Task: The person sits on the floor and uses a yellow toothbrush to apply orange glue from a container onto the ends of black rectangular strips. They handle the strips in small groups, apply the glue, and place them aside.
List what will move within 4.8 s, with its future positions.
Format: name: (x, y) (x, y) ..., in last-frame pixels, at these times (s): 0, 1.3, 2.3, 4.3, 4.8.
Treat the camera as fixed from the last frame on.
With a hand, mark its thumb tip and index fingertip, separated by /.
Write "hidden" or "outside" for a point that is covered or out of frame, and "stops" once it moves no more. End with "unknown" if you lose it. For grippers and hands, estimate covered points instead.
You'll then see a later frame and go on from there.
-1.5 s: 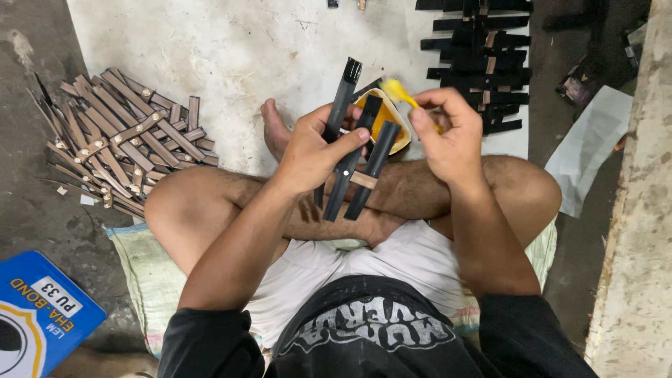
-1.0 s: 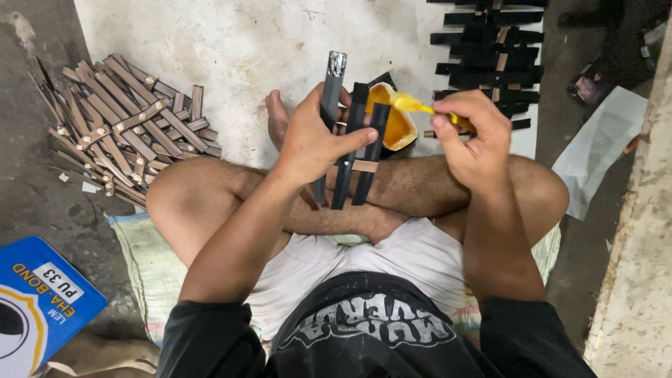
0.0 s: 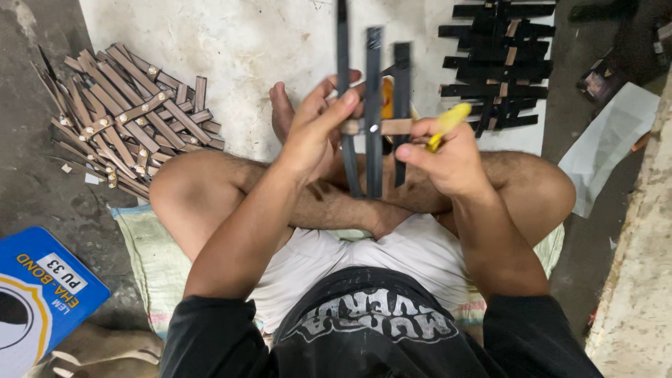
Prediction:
yellow toothbrush: (445, 126) (425, 150) (396, 149) hidden hidden
black three-strip sandal strap piece: (373, 121) (328, 71) (333, 75) hidden hidden
left hand: (360, 101)/(362, 85) (343, 93)/(348, 87) (350, 97)/(352, 102) (321, 75)/(276, 29) (306, 78)/(269, 29)
right hand: (398, 152)/(401, 143) (433, 144)/(431, 134) (414, 149)/(414, 141) unknown

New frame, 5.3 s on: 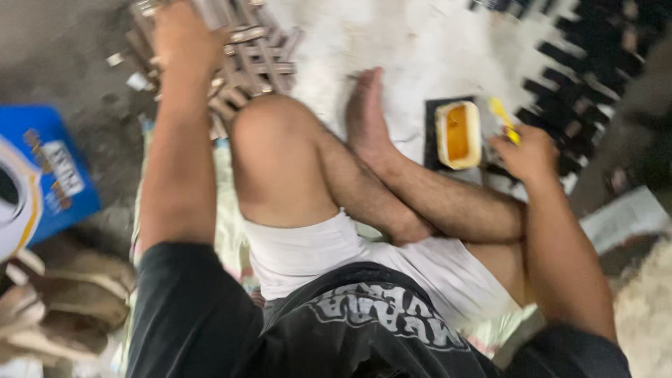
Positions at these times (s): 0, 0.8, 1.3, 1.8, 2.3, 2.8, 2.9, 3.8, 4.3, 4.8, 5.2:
yellow toothbrush: (505, 122) (473, 82) (521, 119) (430, 135) (430, 133) (526, 124) (542, 136) (476, 138) (549, 126) (528, 123) (540, 148)
black three-strip sandal strap piece: hidden (211, 35) (265, 21) (380, 177) (391, 108) (441, 90) (448, 104) (415, 105) (443, 140) (436, 155) (438, 152)
black three-strip sandal strap piece: hidden hidden (234, 24) (358, 154) (374, 75) (175, 23) (228, 37) (277, 65) stops
left hand: (231, 32)/(193, 14) (187, 25)/outside outside (368, 152)/(367, 136) (333, 103)/(330, 95) (169, 33)/(166, 24) (213, 46)/(201, 36) (428, 48)/(423, 59) (462, 99)/(470, 86) (456, 115)/(468, 100) (447, 121)/(460, 100)
right hand: (478, 128)/(497, 122) (477, 86)/(477, 70) (492, 116)/(492, 109) (409, 157)/(409, 144) (402, 125)/(403, 114) (469, 121)/(463, 116) (482, 133)/(474, 128) (464, 132)/(462, 125) (539, 141)/(546, 129) (529, 134)/(538, 123) (511, 145)/(521, 125)

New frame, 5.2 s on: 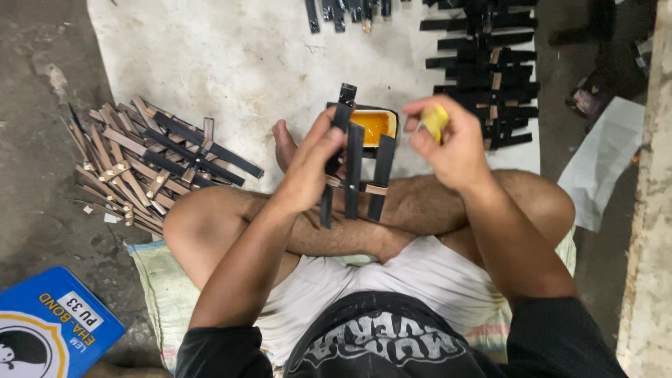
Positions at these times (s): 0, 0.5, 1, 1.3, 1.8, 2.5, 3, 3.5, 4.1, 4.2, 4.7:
yellow toothbrush: (435, 124) (409, 106) (396, 118) (395, 103) (418, 125) (394, 132) (434, 118) (408, 124) (415, 138) (402, 145) (393, 144)
black three-strip sandal strap piece: (353, 168) (343, 163) (339, 166) (342, 166) (357, 163) (339, 169) (354, 153) (308, 105) (304, 108) (309, 110) (318, 116)
left hand: (343, 139)/(350, 114) (355, 135)/(352, 120) (349, 135)/(331, 111) (351, 138)/(333, 112) (380, 155)/(355, 120) (362, 159)/(335, 114) (334, 121)/(348, 105) (329, 122)/(336, 115) (316, 128)/(328, 110) (320, 132)/(333, 115) (324, 137)/(336, 119)
right hand: (407, 133)/(407, 112) (412, 127)/(415, 110) (410, 121)/(408, 114) (404, 118)/(405, 107) (392, 144)/(402, 131) (413, 128)/(416, 122) (396, 154)/(397, 139) (399, 123)/(398, 113) (425, 146)/(420, 136) (419, 143)/(415, 135) (410, 146)/(405, 139)

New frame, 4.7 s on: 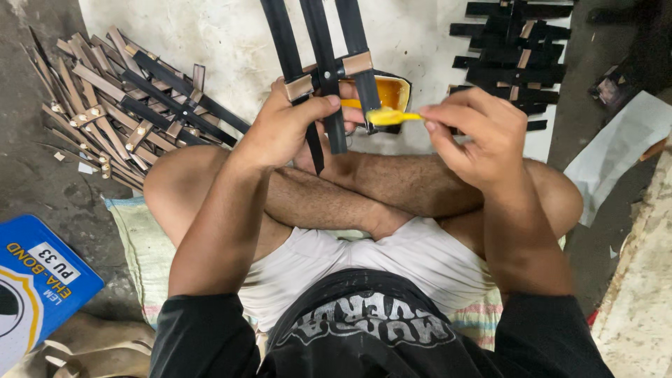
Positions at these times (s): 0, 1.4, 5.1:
yellow toothbrush: (410, 117) (465, 97) hidden
black three-strip sandal strap piece: (328, 73) (374, 101) hidden
left hand: (332, 99)/(348, 80) (379, 130)/(379, 114) (523, 326)/(529, 253)
right hand: (428, 121)/(424, 112) (428, 116)/(431, 89) (353, 81)/(371, 50)

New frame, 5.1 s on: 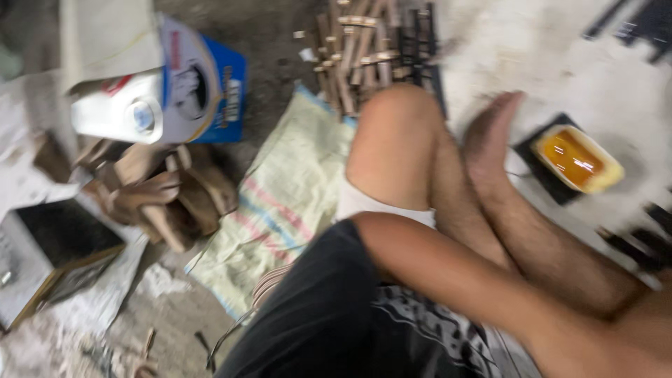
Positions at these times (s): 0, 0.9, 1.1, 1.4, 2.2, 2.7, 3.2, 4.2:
yellow toothbrush: hidden outside outside outside (602, 191) outside (671, 184) (671, 190)
black three-strip sandal strap piece: hidden (618, 41) outside (592, 159) (552, 129) (540, 187) (530, 195) (550, 187)
left hand: outside (584, 37)/(576, 16) (639, 116)/(626, 98) (611, 136)/(638, 57) (606, 94)/(610, 97) (602, 148)/(624, 134) (596, 159)/(615, 146) (600, 184)/(600, 145)
right hand: (598, 144)/(629, 132) outside outside outside (599, 191)/(603, 188) outside outside outside

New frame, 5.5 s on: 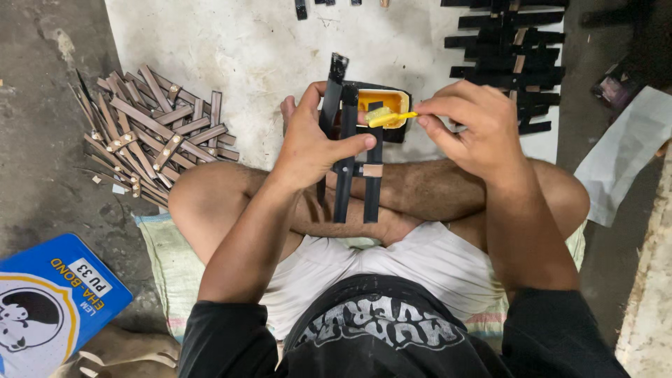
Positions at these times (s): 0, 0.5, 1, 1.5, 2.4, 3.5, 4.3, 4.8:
yellow toothbrush: (404, 116) (425, 91) (468, 99) (417, 125) (433, 131) (402, 137) (389, 143) (387, 117)
black three-strip sandal strap piece: (346, 155) (348, 159) (373, 114) (325, 84) (314, 71) (304, 65) (317, 73) (278, 75)
left hand: (370, 139)/(342, 94) (372, 143)/(348, 100) (365, 126)/(384, 107) (339, 109)/(350, 96) (336, 101)/(337, 70) (322, 85)/(327, 62) (330, 92)/(337, 67) (305, 84)/(292, 56)
right hand: (427, 115)/(427, 105) (424, 109)/(428, 96) (415, 124)/(418, 109) (434, 123)/(436, 110) (442, 132)/(441, 123) (419, 137)/(418, 126) (411, 143)/(408, 133) (404, 125)/(405, 113)

